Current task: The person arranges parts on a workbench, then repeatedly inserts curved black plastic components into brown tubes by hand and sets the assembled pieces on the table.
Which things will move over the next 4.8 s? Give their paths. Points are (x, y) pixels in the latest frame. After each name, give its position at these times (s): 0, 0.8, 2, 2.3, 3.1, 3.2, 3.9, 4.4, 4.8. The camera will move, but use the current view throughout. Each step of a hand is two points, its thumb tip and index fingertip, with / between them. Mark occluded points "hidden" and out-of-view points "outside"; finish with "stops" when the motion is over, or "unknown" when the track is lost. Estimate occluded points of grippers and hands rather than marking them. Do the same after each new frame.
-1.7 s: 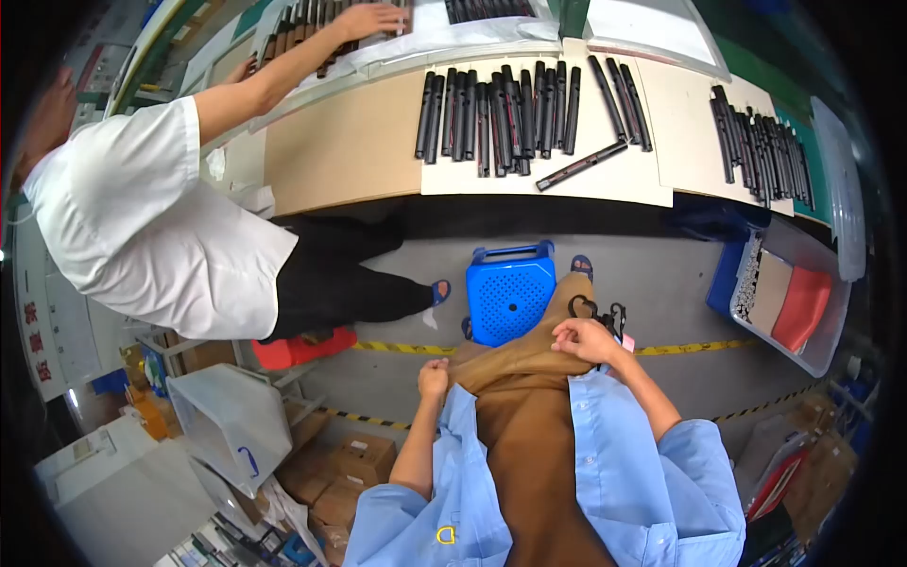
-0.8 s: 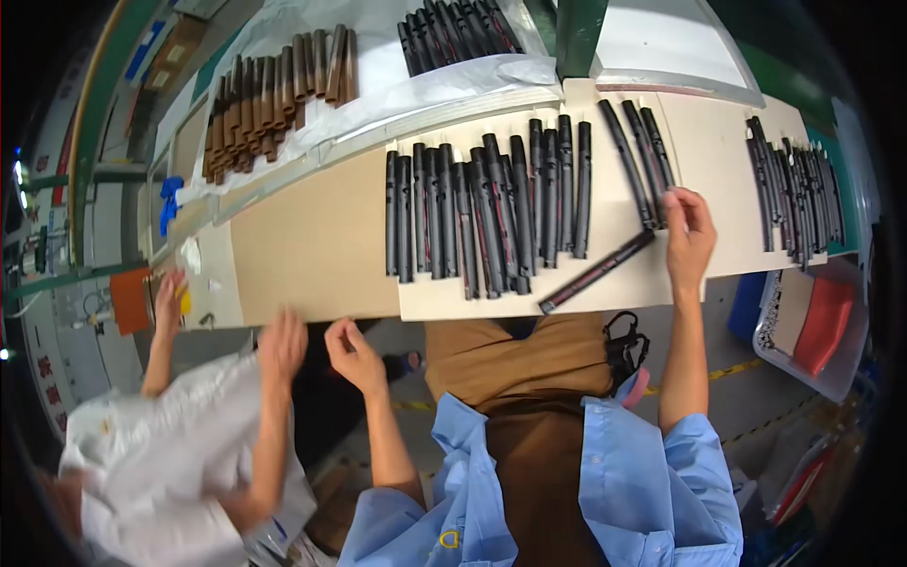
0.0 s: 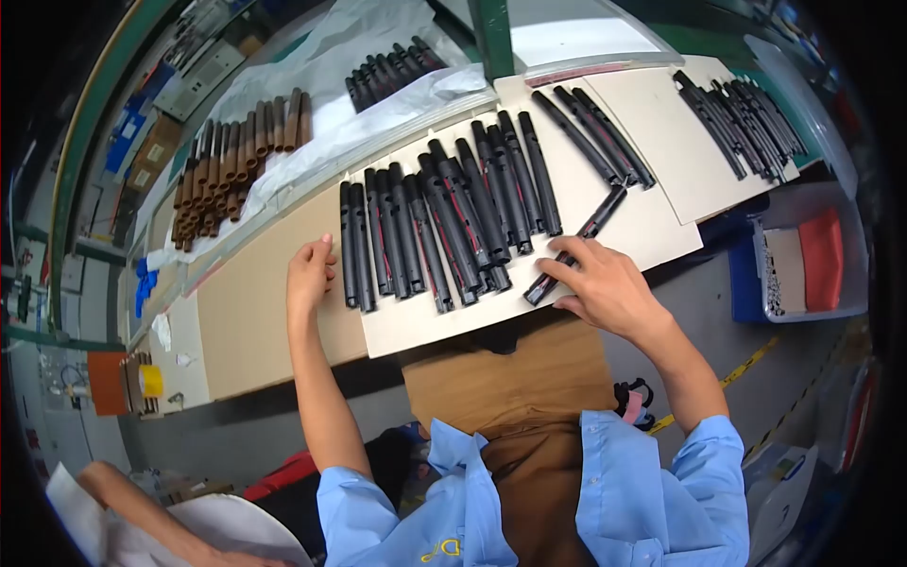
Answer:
black plastic component with red wire: (575, 244) (562, 176) stops
left hand: (324, 237)/(330, 250) (313, 252)/(319, 255) (330, 254)/(336, 258) (325, 252)/(332, 256) (329, 251)/(334, 252) (331, 251)/(337, 254) (334, 253)/(338, 257) (305, 242)/(323, 244) (294, 177)/(301, 179)
right hand: (568, 303)/(553, 269) (603, 215)/(582, 206) (597, 400)/(592, 403) (601, 385)/(597, 385) (664, 129)/(682, 100) (654, 129)/(667, 105) (654, 156)/(649, 136) (573, 220)/(564, 203) (567, 220)/(558, 208)

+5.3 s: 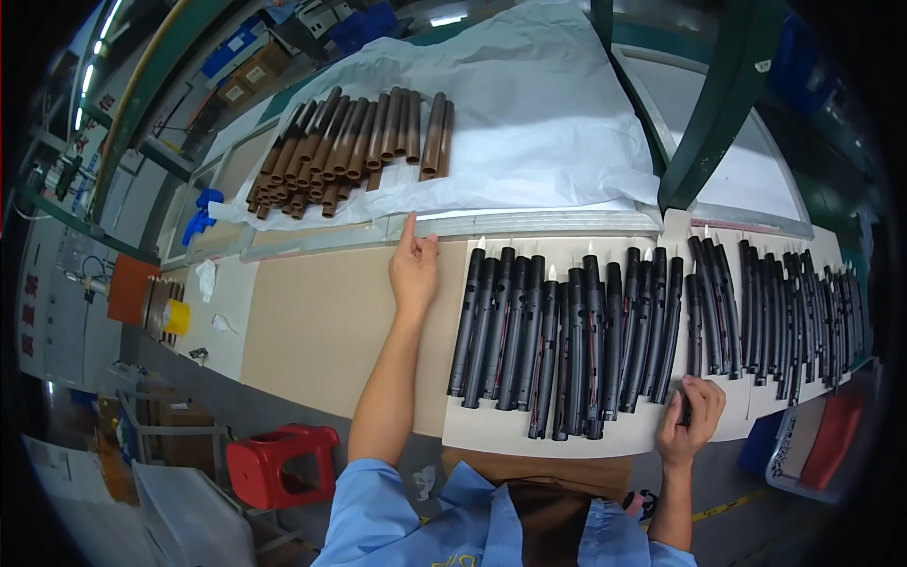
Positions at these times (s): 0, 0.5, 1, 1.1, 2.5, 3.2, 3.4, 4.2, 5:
brown tube: (434, 135) (434, 135) (439, 111) (436, 101) (442, 112) (427, 110) (427, 106) hidden hidden
left hand: (433, 237)/(413, 217) (433, 180)/(423, 162) (439, 130)/(422, 130) (435, 128)/(418, 125) (447, 134)/(429, 133) (442, 137)/(423, 111) (445, 140)/(426, 111) (471, 512)/(431, 522) (535, 476)/(500, 470)
right hand: (681, 396)/(688, 383) (680, 391)/(685, 376) (681, 390)/(683, 379) (681, 391)/(683, 379) (680, 390)/(679, 380) (690, 385)/(694, 356) (696, 383)/(701, 352) (723, 322)/(715, 287) (764, 318)/(756, 281)

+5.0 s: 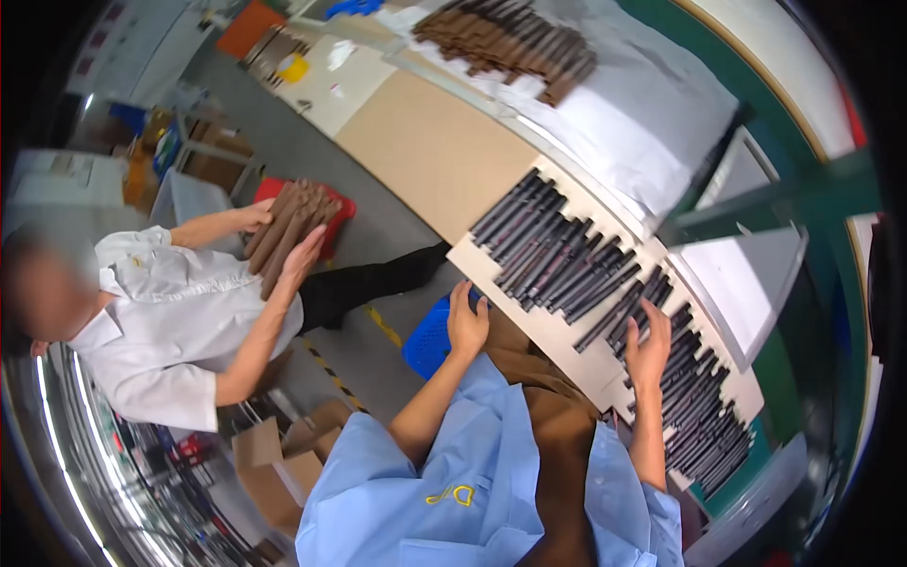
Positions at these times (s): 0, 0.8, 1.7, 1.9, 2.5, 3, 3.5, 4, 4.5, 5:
pile of brown tubes: (503, 45) (503, 45) (503, 45) (503, 45) (503, 45) (500, 35) (486, 32) stops
left hand: (483, 298)/(468, 283) (540, 280)/(541, 267) (575, 102)/(569, 92) (577, 101)/(570, 91) (573, 76)/(576, 68) (567, 73)/(571, 57) (547, 61)/(550, 48) (539, 66)/(544, 57) (545, 71)/(548, 55) (481, 126)/(480, 113)
right hand: (635, 322)/(645, 303) (606, 304)/(618, 287) (602, 316)/(612, 306) (601, 317)/(610, 307) (590, 294)/(599, 286) (575, 262)/(583, 253) (575, 262)/(583, 253) (572, 269)/(581, 261) (572, 283)/(581, 275) (553, 332)/(555, 339)

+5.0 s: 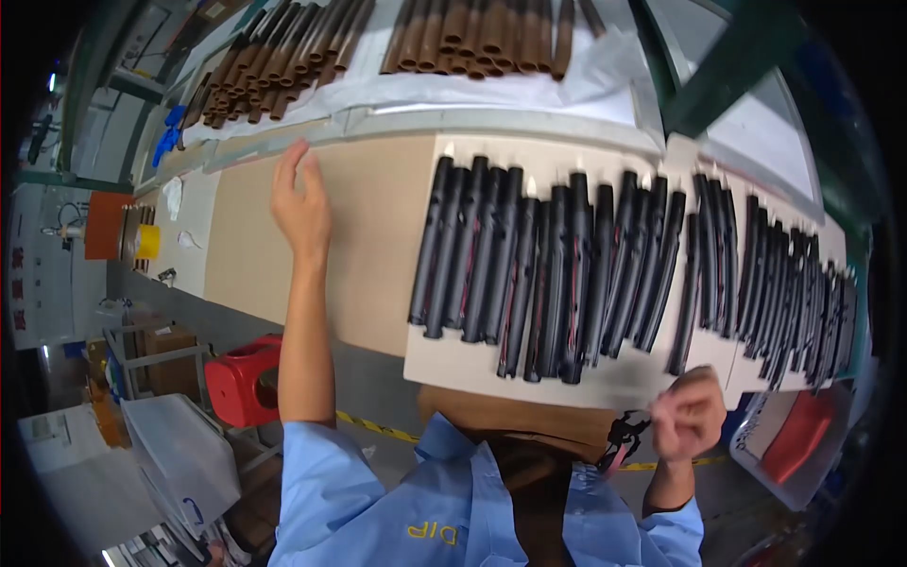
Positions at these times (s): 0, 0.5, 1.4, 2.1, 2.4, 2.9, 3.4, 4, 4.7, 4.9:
brown tube: (398, 34) (398, 34) (398, 34) (398, 34) (398, 34) (408, 18) (399, 50) (398, 120) (387, 144) (387, 141)
black plastic component with white tip: (581, 262) (581, 262) (581, 262) (581, 262) (581, 262) (581, 262) (581, 262) (576, 252) (587, 230) (586, 230)
left hand: (314, 155)/(304, 139) (320, 219)/(321, 213) (395, 412)/(396, 419) (298, 334)/(336, 335) (385, 39)/(371, 45) (429, 27)/(407, 37) (376, 56)/(398, 67) (402, 134)/(422, 133) (404, 143)/(414, 155) (384, 137)/(416, 148)
right hand: (645, 403)/(657, 412) (628, 419)/(620, 421) (579, 400)/(583, 399) (554, 376)/(560, 367) (547, 410)/(550, 402) (579, 448)/(580, 438) (557, 364)/(598, 340) (523, 344)/(556, 300) (479, 341)/(512, 298) (552, 308)/(592, 279)

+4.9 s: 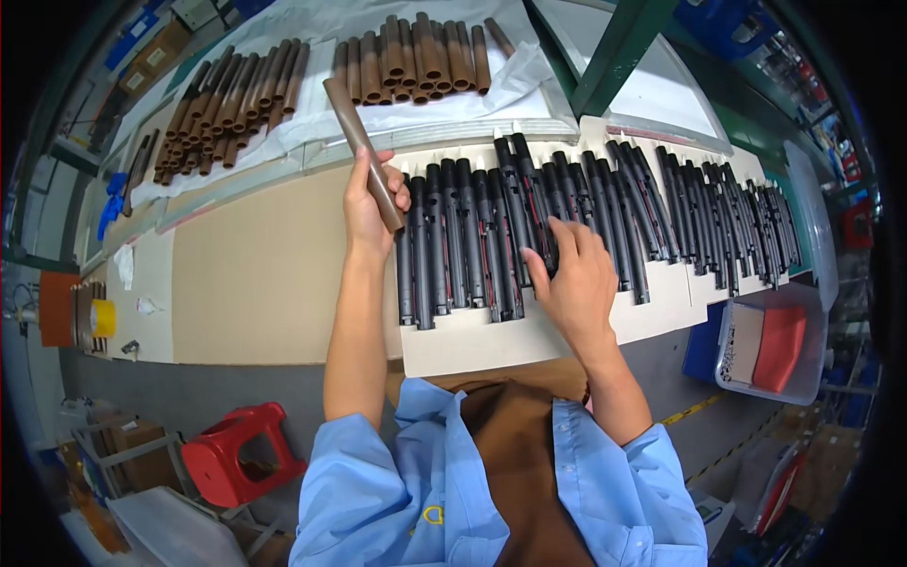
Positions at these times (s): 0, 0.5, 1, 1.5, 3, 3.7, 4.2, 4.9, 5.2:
brown tube: (364, 155) (362, 82) (334, 118) (362, 124) (412, 96) (408, 89) (426, 77) (476, 107) (506, 106)
black plastic component with white tip: (536, 203) (609, 171) (490, 238) (468, 240) (412, 141) (418, 145) (423, 158) (403, 152) (401, 148)
left hand: (364, 150)/(389, 158) (337, 87)/(364, 83) (312, 121)/(321, 110) (305, 121)/(322, 111) (334, 78)/(363, 90) (317, 73)/(356, 81) (322, 69)/(356, 67) (359, 64)/(385, 83) (371, 57)/(403, 75)
right hand: (532, 259)/(557, 224) (651, 247)/(664, 228) (569, 298)/(601, 288) (554, 290)/(581, 276) (468, 182)/(484, 131) (470, 180)/(504, 130) (483, 192)/(519, 159) (477, 191)/(517, 158) (488, 199)/(529, 150)

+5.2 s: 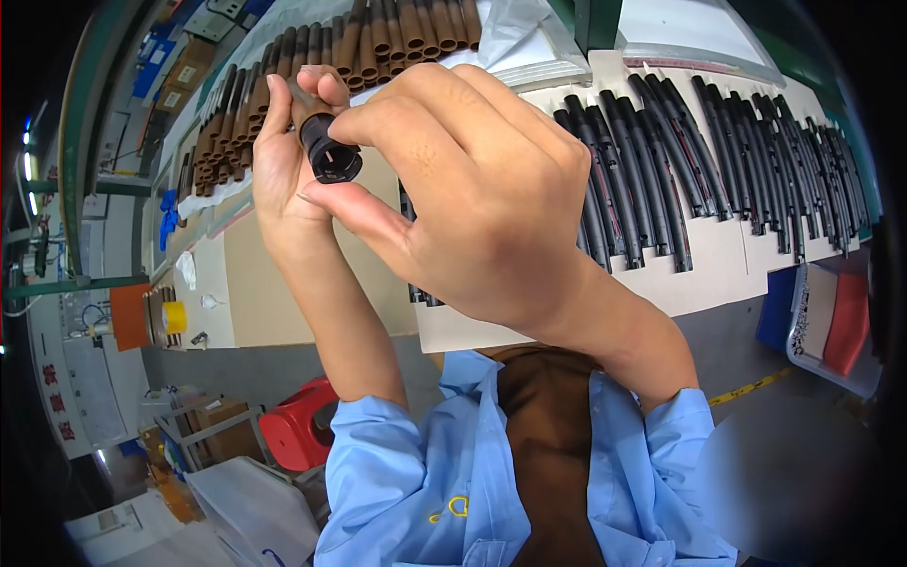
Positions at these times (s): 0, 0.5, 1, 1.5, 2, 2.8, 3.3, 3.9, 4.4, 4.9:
brown tube: (309, 111) (238, 112) (436, 109) (454, 135) (203, 93) (297, 88) (305, 94) (233, 229) (256, 260) (256, 260)
black plastic component with white tip: (329, 149) (377, 153) (448, 97) (463, 122) (340, 173) (236, 123) (250, 127) (266, 294) (263, 308) (263, 308)
brown tube: hidden hidden hidden hidden hidden hidden hidden (331, 57) (331, 57) (343, 24)
left hand: (269, 81)/(305, 83) (248, 85)/(288, 90) (525, 158)/(496, 130) (519, 167)/(494, 144) (279, 69)/(315, 59) (298, 53)/(309, 61) (302, 55)/(323, 64) (260, 226)/(259, 236) (284, 162)/(267, 163) (348, 40)/(329, 51)
right hand: (358, 200)/(374, 136) (421, 184)/(437, 154) (490, 193)/(508, 178) (490, 195)/(507, 182) (419, 179)/(438, 147) (316, 117)/(304, 81) (327, 121)/(316, 87) (600, 210)/(609, 166) (622, 245)/(631, 224) (617, 260)/(630, 243)

